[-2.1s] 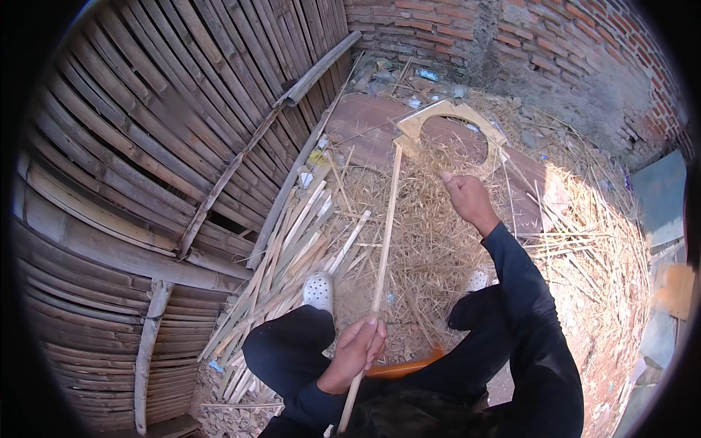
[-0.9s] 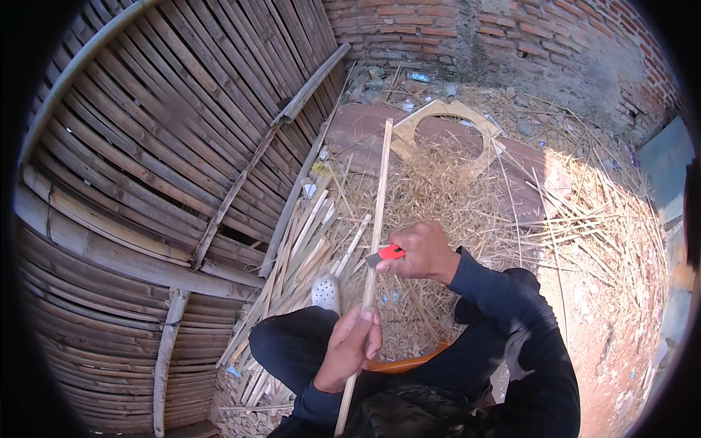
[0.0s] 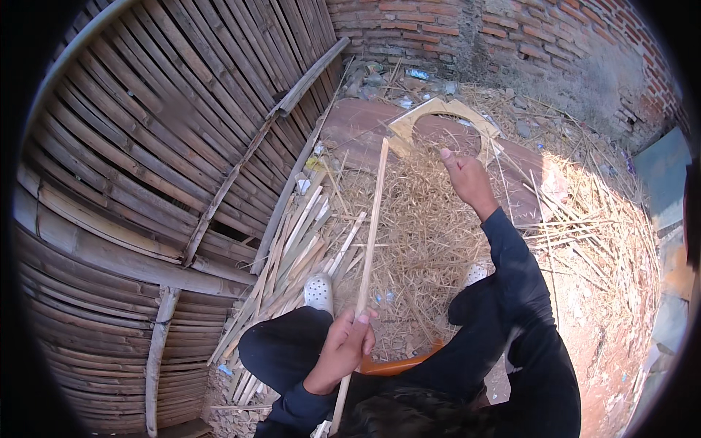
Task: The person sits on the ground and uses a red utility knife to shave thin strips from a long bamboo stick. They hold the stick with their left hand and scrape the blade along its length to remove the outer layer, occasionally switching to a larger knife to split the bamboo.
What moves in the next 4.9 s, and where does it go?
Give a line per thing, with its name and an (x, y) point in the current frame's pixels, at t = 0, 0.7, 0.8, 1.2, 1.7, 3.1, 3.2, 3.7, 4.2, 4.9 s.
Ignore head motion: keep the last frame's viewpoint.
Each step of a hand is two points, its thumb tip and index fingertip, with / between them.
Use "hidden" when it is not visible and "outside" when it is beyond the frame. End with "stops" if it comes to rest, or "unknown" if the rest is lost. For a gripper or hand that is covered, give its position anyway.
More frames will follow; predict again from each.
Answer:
long thin bamboo strip: (366, 279) (357, 247) (363, 253) (368, 254) (372, 250) (368, 251) (362, 250) (375, 255) (361, 251) (415, 260)
red utility knife: (458, 163) (382, 224) (389, 202) (393, 198) (400, 196) (394, 193) (383, 221) (409, 171) (384, 219) (384, 230)
left hand: (364, 314)/(375, 315) (364, 263)/(361, 263) (367, 269)/(364, 268) (374, 276)/(371, 276) (378, 280)/(377, 276) (370, 277)/(378, 275) (362, 271)/(373, 273) (369, 280)/(380, 289) (361, 274)/(369, 283) (395, 305)/(401, 310)
right hand: (440, 155)/(455, 182) (369, 233)/(396, 228) (374, 214)/(396, 214) (379, 204)/(403, 208) (384, 203)/(406, 203) (379, 199)/(405, 204) (369, 230)/(396, 228) (392, 175)/(416, 183) (372, 222)/(400, 215) (452, 140)/(466, 164)

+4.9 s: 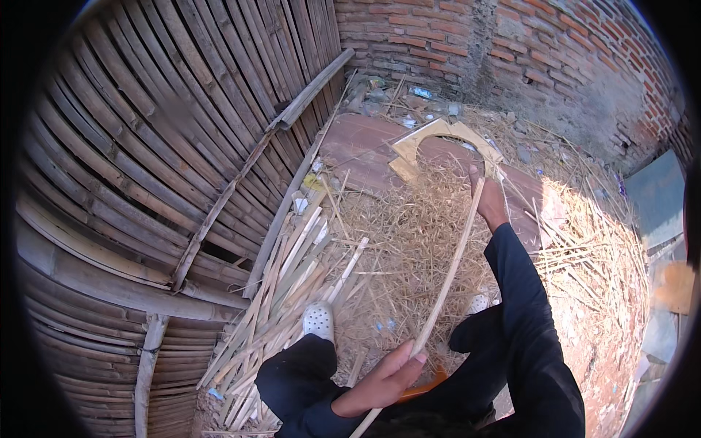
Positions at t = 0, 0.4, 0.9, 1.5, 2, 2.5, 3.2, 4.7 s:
long thin bamboo strip: (439, 304) (386, 303) (403, 304) (390, 297) (396, 295) (407, 303) (378, 297) (377, 306)
red utility knife: (403, 272) (404, 280) (428, 224) (404, 283) (414, 253) (463, 172) (391, 299) (389, 312)
left hand: (420, 351)/(424, 355) (392, 334)/(395, 338) (408, 345)/(406, 348) (397, 337)/(397, 342) (403, 339)/(403, 342) (406, 353)/(403, 355) (383, 344)/(385, 349) (376, 341)/(389, 337)
right hand: (467, 171)/(476, 196) (390, 293)/(422, 279) (410, 240)/(433, 241) (391, 291)/(419, 279) (402, 260)/(430, 251) (460, 173)/(470, 206) (380, 313)/(409, 293) (378, 327)/(404, 306)

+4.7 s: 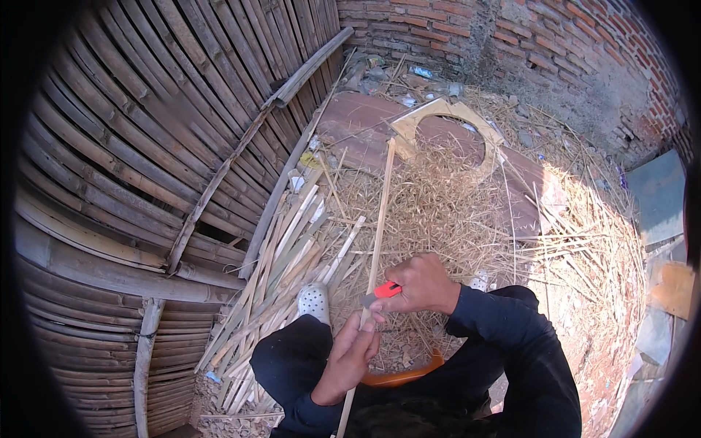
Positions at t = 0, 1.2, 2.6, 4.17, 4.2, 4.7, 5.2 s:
long thin bamboo strip: (371, 285) (367, 284) (396, 307) (361, 292) (362, 292) (384, 294) (384, 286)
red utility knife: (384, 291) (379, 286) (434, 184) (382, 259) (382, 258) (405, 223) (397, 247)
left hand: (371, 322)/(383, 318) (386, 340)/(373, 324) (408, 360)/(399, 345) (369, 320)/(359, 290) (370, 320)/(359, 289) (386, 334)/(378, 303) (381, 334)/(376, 304)
right hand: (373, 307)/(400, 285) (367, 298)/(391, 282) (420, 176)/(436, 202) (372, 272)/(402, 255) (373, 269)/(402, 254) (394, 234)/(417, 225) (470, 164)/(481, 192)

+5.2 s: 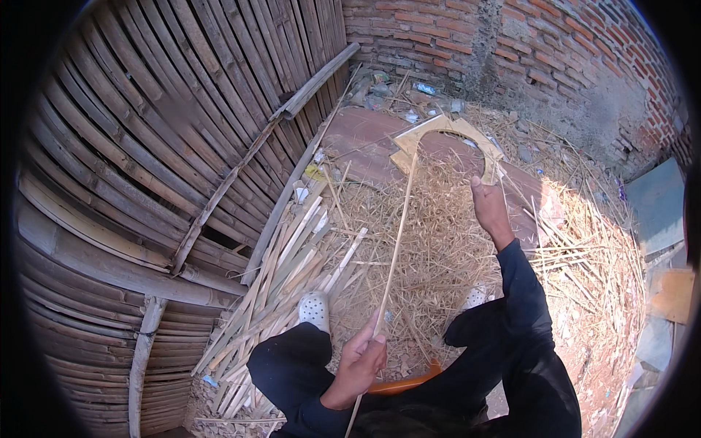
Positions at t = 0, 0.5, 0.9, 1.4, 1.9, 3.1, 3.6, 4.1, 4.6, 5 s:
long thin bamboo strip: (387, 291) (374, 293) (375, 292) (406, 300) (382, 299) (397, 301) (368, 303) (382, 301) stops
red utility knife: (400, 256) (390, 280) (399, 255) (439, 195) (406, 277) (461, 183) (389, 284) (403, 242) (397, 260) (398, 282)
left hand: (382, 337)/(379, 309) (373, 324)/(375, 296) (382, 330)/(372, 298) (401, 350)/(393, 317) (381, 339)/(377, 309) (386, 351)/(385, 319) (362, 339)/(372, 309) (374, 337)/(385, 312) (373, 332)/(385, 309) (371, 338)/(385, 314)
right hand: (471, 178)/(481, 206) (378, 296)/(400, 278) (386, 271)/(415, 258) (424, 199)/(448, 206) (394, 288)/(422, 275) (446, 173)/(465, 200) (378, 294)/(407, 283) (388, 252)/(412, 251) (387, 263)/(415, 258) (385, 292)/(409, 282)

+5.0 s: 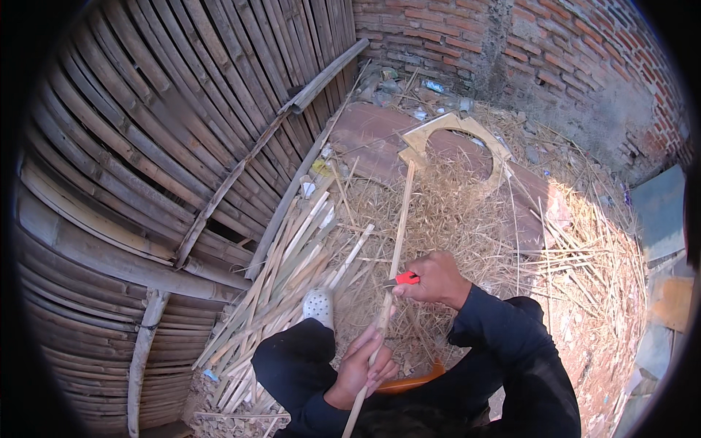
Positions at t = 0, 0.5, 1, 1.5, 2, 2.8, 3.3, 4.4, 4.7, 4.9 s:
long thin bamboo strip: (388, 298) (387, 295) (402, 297) (394, 317) (333, 215) (270, 197) (269, 225) (393, 233) (397, 229) (402, 233)
red utility knife: (404, 279) (405, 270) (429, 218) (432, 221) (434, 223) (409, 235) (422, 220) (416, 253) (409, 262) (408, 266)
left hand: (377, 335)/(391, 312) (378, 334)/(392, 310) (389, 345)/(404, 320) (373, 384)/(387, 361) (345, 249)/(354, 211) (258, 193)/(285, 174) (180, 224)/(178, 212) (376, 279)/(382, 301) (381, 272)/(391, 293) (388, 279)/(397, 297)
right hand: (391, 290)/(415, 280) (391, 291)/(416, 276) (411, 236)/(434, 233) (475, 174)/(485, 199) (437, 233)/(446, 231) (403, 240)/(414, 239) (425, 226)/(428, 218) (409, 260)/(425, 256) (397, 275)/(422, 267) (395, 279)/(422, 270)

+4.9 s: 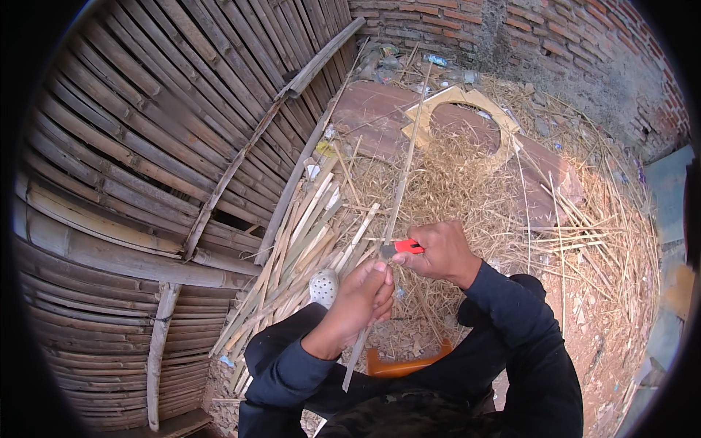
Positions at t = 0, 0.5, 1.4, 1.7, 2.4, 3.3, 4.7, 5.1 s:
long thin bamboo strip: (394, 214) (398, 213) (416, 214) (430, 233) (316, 253) (391, 226) (407, 213) (432, 234)
red utility knife: (404, 247) (411, 225) (461, 170) (478, 160) hidden (396, 260) (436, 182) (506, 148)
left hand: (381, 262)/(390, 281) (391, 266)/(394, 286) (385, 278)/(386, 300) (379, 321)/(371, 337) (315, 313)/(332, 332) (384, 282)/(390, 276) (396, 272)/(402, 265) (397, 303)/(407, 294)
right hand: (390, 262)/(420, 251) (396, 242)/(425, 228) (452, 169)/(470, 183) (469, 162)/(485, 175) (489, 153)/(505, 181) (381, 278)/(406, 258) (421, 189)/(450, 194) (494, 133)/(506, 156)

